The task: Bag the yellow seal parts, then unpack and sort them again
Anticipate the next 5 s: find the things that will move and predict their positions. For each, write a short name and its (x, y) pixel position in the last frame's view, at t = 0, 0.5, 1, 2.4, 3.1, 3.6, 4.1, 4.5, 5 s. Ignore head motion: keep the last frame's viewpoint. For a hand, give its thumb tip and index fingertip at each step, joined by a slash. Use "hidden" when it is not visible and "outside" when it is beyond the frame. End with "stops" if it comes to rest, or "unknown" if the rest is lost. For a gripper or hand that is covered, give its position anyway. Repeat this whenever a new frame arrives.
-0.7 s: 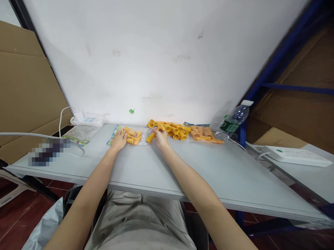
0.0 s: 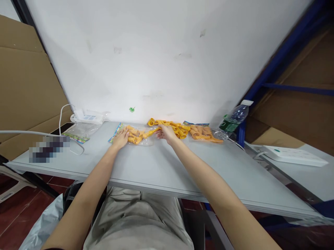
clear plastic bag with colorful header: (131, 136) (133, 136) (133, 136) (132, 137) (129, 136) (137, 140) (142, 146) stops
yellow seal part: (150, 133) (142, 133) (139, 133) (135, 135) hidden hidden hidden hidden hidden
left hand: (128, 133)/(128, 129) (124, 128)/(124, 126) (123, 127)/(124, 127) (124, 129)/(123, 128) (122, 131)/(126, 127) (127, 131)/(129, 130) (128, 130)/(129, 130) (132, 131)/(130, 128) (133, 130)/(132, 130)
right hand: (157, 124)/(158, 127) (145, 132)/(143, 132) (144, 131)/(141, 133) (139, 139)/(142, 140) (142, 132)/(144, 137) (155, 132)/(155, 133) (154, 132)/(158, 131) (153, 132)/(154, 133) (152, 131)/(153, 133)

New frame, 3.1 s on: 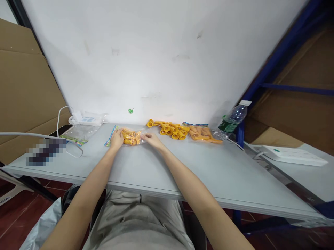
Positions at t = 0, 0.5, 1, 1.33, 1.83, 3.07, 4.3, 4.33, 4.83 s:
clear plastic bag with colorful header: (128, 138) (136, 141) (141, 147) (141, 147) (141, 148) (141, 152) (141, 156) (141, 156) (164, 127)
left hand: (121, 133)/(125, 129) (125, 133)/(128, 131) (126, 132)/(128, 132) (131, 132)/(129, 130) (132, 131)/(130, 131) (129, 137)/(129, 136) (135, 131)/(133, 127) (135, 131)/(133, 127) (121, 132)/(119, 128)
right hand: (141, 134)/(143, 139) (154, 133)/(154, 134) (153, 133)/(157, 132) (152, 133)/(153, 134) (151, 132)/(152, 134) (154, 137)/(153, 137) (140, 136)/(142, 136) (140, 138)/(142, 137) (173, 119)/(175, 120)

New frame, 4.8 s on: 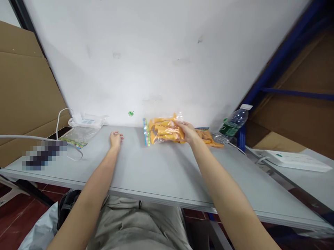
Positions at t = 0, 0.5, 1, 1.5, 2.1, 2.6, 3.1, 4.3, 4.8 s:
clear plastic bag with colorful header: (164, 131) (205, 135) stops
clear plastic bag with colorful header: (80, 137) (80, 137) (80, 137) (80, 137) (80, 137) (80, 137) (80, 137) (122, 136) (122, 134)
left hand: (120, 135)/(118, 131) (122, 137)/(121, 132) (122, 137)/(121, 132) (122, 137)/(122, 132) (126, 138)/(128, 134) (104, 138)/(101, 134) (96, 131)/(98, 131) (129, 139)/(129, 138) (124, 140)/(127, 137)
right hand: (173, 122)/(175, 123) (210, 136)/(216, 136) (208, 135)/(214, 136) (193, 128)/(210, 120) (169, 141)/(169, 130) (166, 141)/(161, 132) (166, 142)/(161, 133) (155, 138)/(154, 135) (157, 137)/(158, 134)

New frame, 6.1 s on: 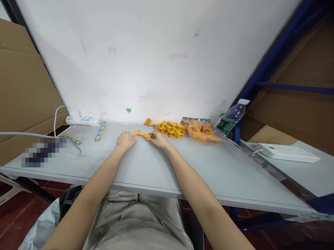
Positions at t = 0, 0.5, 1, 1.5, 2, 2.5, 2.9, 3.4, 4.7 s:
clear plastic bag with colorful header: (116, 134) (122, 133) (128, 135) (135, 136) (135, 135) (130, 135) (128, 136) (128, 136) (136, 141)
yellow seal part: (144, 135) (144, 134) (138, 137) (134, 136) (132, 137) (124, 138) (126, 138) (127, 138) (137, 143)
yellow seal part: hidden hidden hidden hidden hidden (154, 124) (155, 124) (154, 129) (140, 134)
left hand: (134, 139)/(131, 136) (135, 137)/(137, 136) (122, 130)/(122, 129) (116, 130)/(119, 130) (120, 131)/(123, 128) (119, 136)/(121, 131) (122, 133)/(124, 133) (122, 133)/(123, 132) (135, 138)/(135, 133)
right hand: (147, 139)/(148, 135) (147, 137)/(145, 133) (142, 142)/(143, 137) (136, 141)/(140, 141) (135, 141)/(135, 137) (155, 122)/(153, 121) (158, 125)/(159, 125) (160, 128)/(161, 125) (142, 138)/(143, 136)

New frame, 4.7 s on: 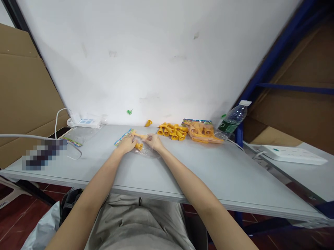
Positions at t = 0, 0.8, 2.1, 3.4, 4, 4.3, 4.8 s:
clear plastic bag with colorful header: (136, 143) (130, 138) (129, 139) (133, 142) stops
yellow seal part: (137, 146) (130, 141) (130, 141) (132, 146) stops
yellow seal part: (140, 136) (129, 132) (129, 132) (134, 136) stops
yellow seal part: (149, 123) (150, 122) (154, 134) (147, 136) (149, 137) (148, 137) (145, 136)
left hand: (135, 140)/(136, 135) (127, 137)/(124, 134) (126, 137)/(123, 134) (128, 139)/(133, 134) (129, 140)/(134, 137) (125, 137)/(126, 131) (125, 135)/(126, 131)
right hand: (143, 140)/(144, 138) (150, 126)/(150, 121) (151, 137)/(150, 132) (157, 140)/(154, 140) (158, 141)/(155, 140) (156, 140)/(153, 141) (148, 140)/(149, 138)

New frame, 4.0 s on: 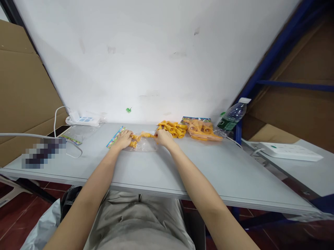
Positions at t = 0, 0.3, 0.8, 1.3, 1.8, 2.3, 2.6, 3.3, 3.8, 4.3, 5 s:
clear plastic bag with colorful header: (133, 140) (133, 140) (134, 140) (134, 139) (135, 140) (136, 140) (136, 140) (134, 140) (134, 141) (133, 140) (127, 135)
yellow seal part: (134, 137) (133, 136) (133, 134) (132, 134) (133, 135) (133, 134) (133, 134) (134, 134) (133, 134) (134, 133) (127, 131)
yellow seal part: (148, 135) (147, 135) (145, 134) (142, 135) (139, 134) (139, 134) (138, 134) (139, 135) (138, 134) (138, 133) (136, 131)
left hand: (129, 137)/(134, 135) (125, 135)/(125, 129) (124, 133)/(126, 129) (120, 131)/(122, 127) (124, 133)/(125, 130) (127, 138)/(128, 131) (128, 139)/(129, 131) (128, 138)/(131, 135) (127, 138)/(130, 134) (131, 136)/(135, 132) (125, 135)/(127, 130)
right hand: (158, 138)/(155, 138) (155, 138)/(152, 139) (147, 138)/(148, 136) (146, 139)/(146, 133) (138, 146)/(141, 146) (141, 139)/(142, 143) (140, 142)/(141, 145) (138, 140)/(143, 142) (139, 140)/(137, 140) (139, 144)/(137, 144) (162, 127)/(160, 124)

